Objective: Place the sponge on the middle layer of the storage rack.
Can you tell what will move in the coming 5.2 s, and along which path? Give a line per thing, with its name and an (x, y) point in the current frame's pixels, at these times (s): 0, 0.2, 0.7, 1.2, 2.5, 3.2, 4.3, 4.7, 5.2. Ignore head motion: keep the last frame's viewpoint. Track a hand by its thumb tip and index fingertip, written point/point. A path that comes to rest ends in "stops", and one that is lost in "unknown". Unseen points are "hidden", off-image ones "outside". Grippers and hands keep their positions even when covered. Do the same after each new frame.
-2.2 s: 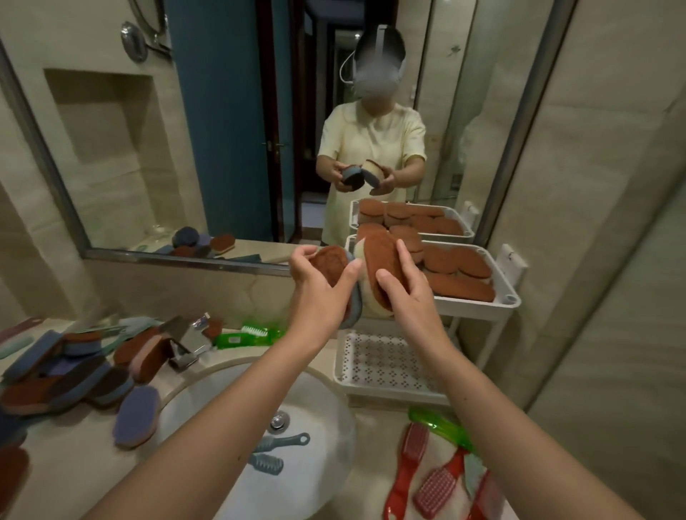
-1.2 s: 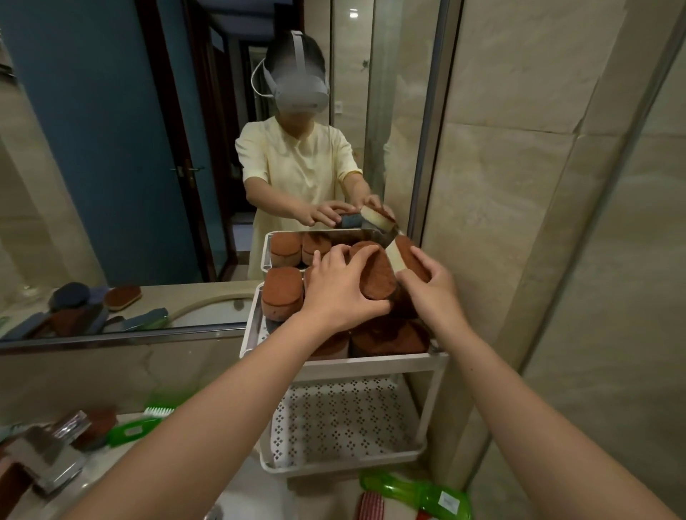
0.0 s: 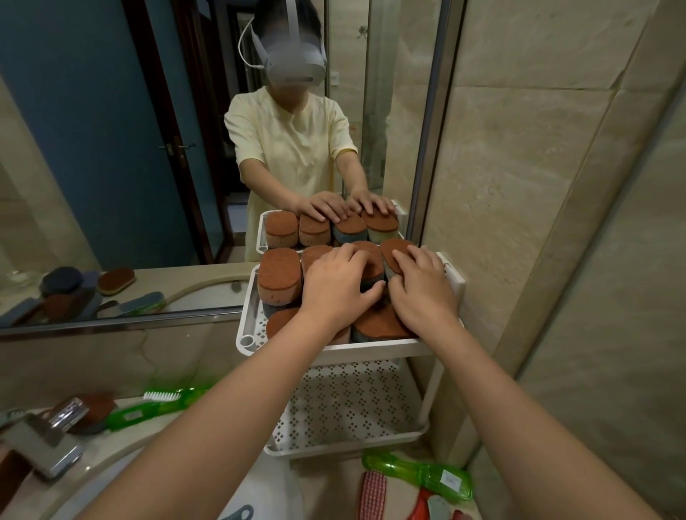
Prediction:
blue sponge with brown top: outside outside outside outside outside outside (113, 322) (251, 294) (315, 291)
blue sponge with brown top: outside outside outside outside outside outside (134, 362) (292, 342) (392, 317)
left hand: (381, 281)/(365, 262) (382, 278)/(366, 260) (292, 315)/(300, 301) (72, 480)/(90, 449) outside outside (90, 338)/(65, 306) (246, 325)/(219, 275) (311, 310)/(293, 269)
right hand: (396, 272)/(397, 246) (400, 268)/(396, 241) (338, 332)/(324, 302) (146, 467)/(116, 465) outside outside (198, 316)/(203, 289) (334, 299)/(339, 276) (420, 287)/(429, 277)

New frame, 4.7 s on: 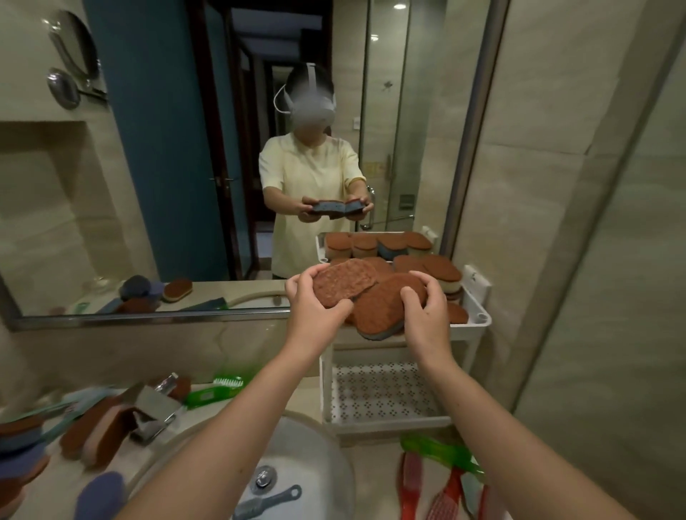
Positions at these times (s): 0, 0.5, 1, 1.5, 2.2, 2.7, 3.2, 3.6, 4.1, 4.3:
blue sponge with brown top: (344, 282) (384, 285) (383, 292) (382, 300) (386, 300) (380, 302) stops
blue sponge with brown top: (388, 306) (441, 299) (441, 295) (436, 299) (438, 302) (449, 302) stops
left hand: (346, 300)/(328, 265) (387, 295)/(369, 268) (374, 295)/(365, 269) (369, 296)/(365, 272) (384, 307)/(371, 284) (385, 313)/(366, 279) (266, 368)/(258, 342) (135, 458)/(127, 426) outside outside
right hand: (408, 285)/(409, 270) (464, 283)/(470, 277) (463, 280)/(469, 276) (459, 282)/(466, 280) (448, 288)/(455, 277) (439, 287)/(445, 270) (293, 362)/(283, 337) (166, 438)/(153, 407) (79, 510)/(86, 469) outside/(79, 493)

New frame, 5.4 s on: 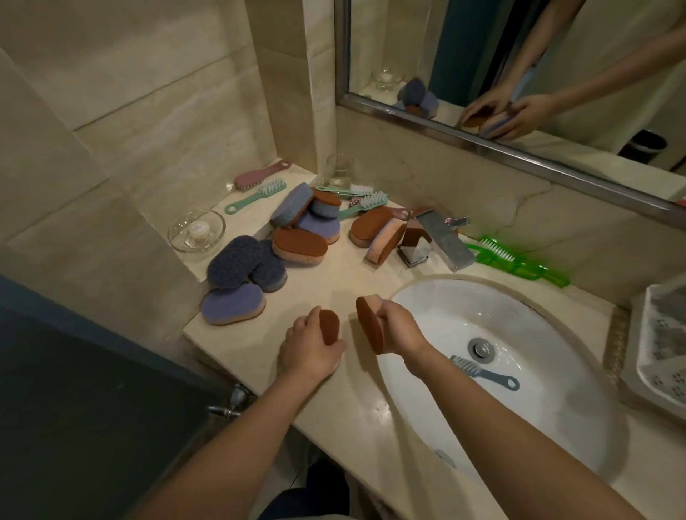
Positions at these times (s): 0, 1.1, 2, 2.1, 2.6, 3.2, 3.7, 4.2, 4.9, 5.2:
yellow sponge with brown top: (327, 331) (684, 327) outside outside outside outside outside outside stops
pink sponge with brown and purple faces: (372, 324) outside outside outside outside outside outside outside outside outside
left hand: (342, 337)/(316, 305) outside outside outside outside outside outside outside outside (676, 274)/outside
right hand: (382, 310)/(369, 313) outside outside outside outside outside outside outside outside outside

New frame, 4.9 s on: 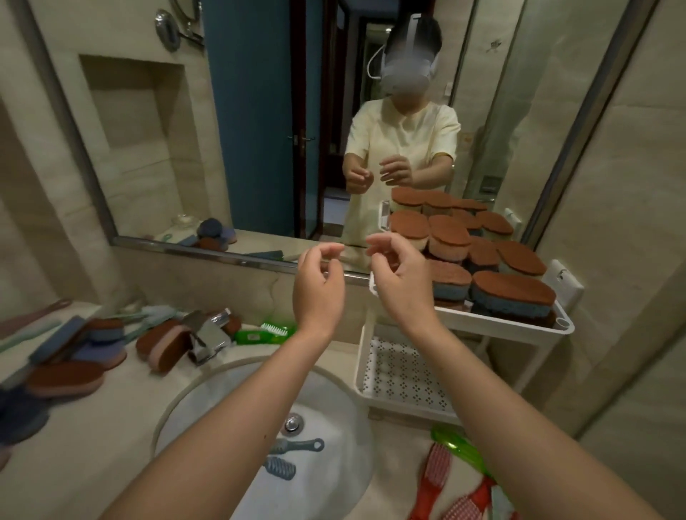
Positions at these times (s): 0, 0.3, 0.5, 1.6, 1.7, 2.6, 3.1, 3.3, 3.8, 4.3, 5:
pink sponge with brown and purple faces: (64, 378) (64, 378) (64, 378) (44, 376) (49, 374) (104, 353) (148, 335) (182, 322) (268, 293) (396, 255) (499, 212)
pink sponge with brown and purple faces: (169, 348) (169, 348) (169, 348) (146, 339) (150, 338) (137, 351) (154, 323) (187, 310) (281, 281) (434, 255) (547, 220)
left hand: (335, 258)/(345, 248) (248, 308)/(258, 297) (186, 344)/(198, 330) (73, 383)/(75, 366) (75, 381)/(78, 359) (111, 348)/(102, 346) (153, 318)/(140, 319) (186, 301)/(179, 302) (263, 269)/(256, 264) (408, 266)/(394, 230) (524, 226)/(505, 192)
right hand: (375, 254)/(363, 242) (288, 305)/(277, 286) (233, 335)/(221, 317) (123, 365)/(139, 345) (126, 365)/(142, 344) (143, 364)/(148, 337) (153, 328)/(170, 317) (188, 313)/(197, 293) (281, 285)/(284, 259) (429, 250)/(426, 223) (541, 220)/(560, 199)

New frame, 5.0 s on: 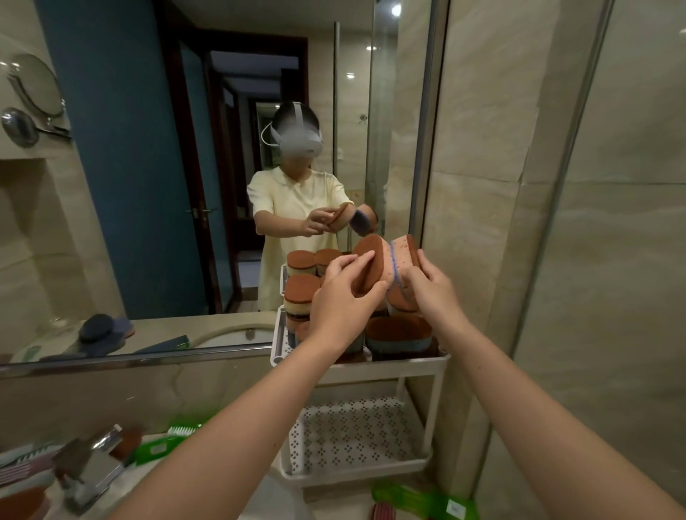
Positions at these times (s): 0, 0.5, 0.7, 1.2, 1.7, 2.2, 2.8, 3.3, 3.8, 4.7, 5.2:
pink sponge with brown and purple faces: (373, 265) (377, 267) (376, 277) (373, 285) stops
pink sponge with brown and purple faces: (404, 268) (406, 264) (405, 273) (401, 280) stops
left hand: (388, 276)/(372, 249) (379, 282)/(378, 257) (380, 293)/(376, 269) (378, 299)/(375, 280) (379, 288)/(372, 272) (279, 316)/(289, 305) (66, 439)/(79, 418) outside outside outside outside
right hand: (404, 267)/(417, 246) (400, 260)/(413, 255) (401, 281)/(411, 265) (402, 289)/(408, 275) (402, 283)/(402, 270) (308, 320)/(296, 308) (116, 425)/(95, 419) outside outside outside outside

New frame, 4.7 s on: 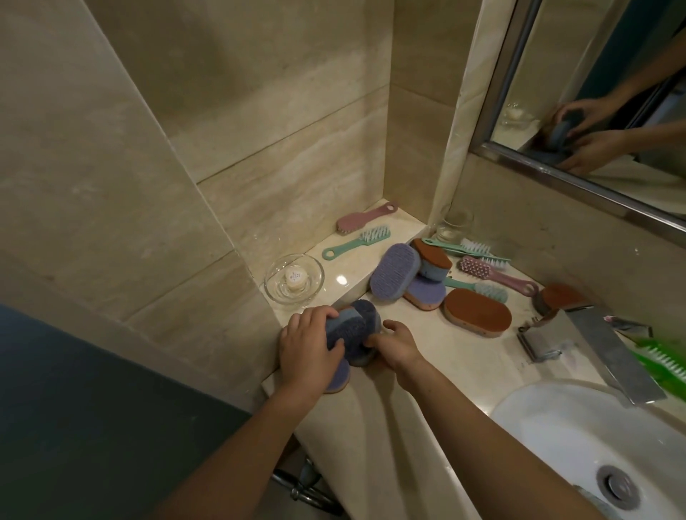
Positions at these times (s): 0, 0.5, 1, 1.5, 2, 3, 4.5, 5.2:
blue sponge with brown and navy faces: (340, 330) (377, 321) (546, 374) outside hidden hidden hidden hidden
blue sponge with brown and navy faces: (364, 331) (418, 322) (632, 400) outside hidden hidden hidden hidden
left hand: (342, 341)/(335, 316) (389, 322)/(375, 308) (563, 359)/(547, 342) outside unknown
right hand: (365, 341)/(384, 325) (430, 317)/(433, 333) (632, 391)/(628, 392) outside unknown

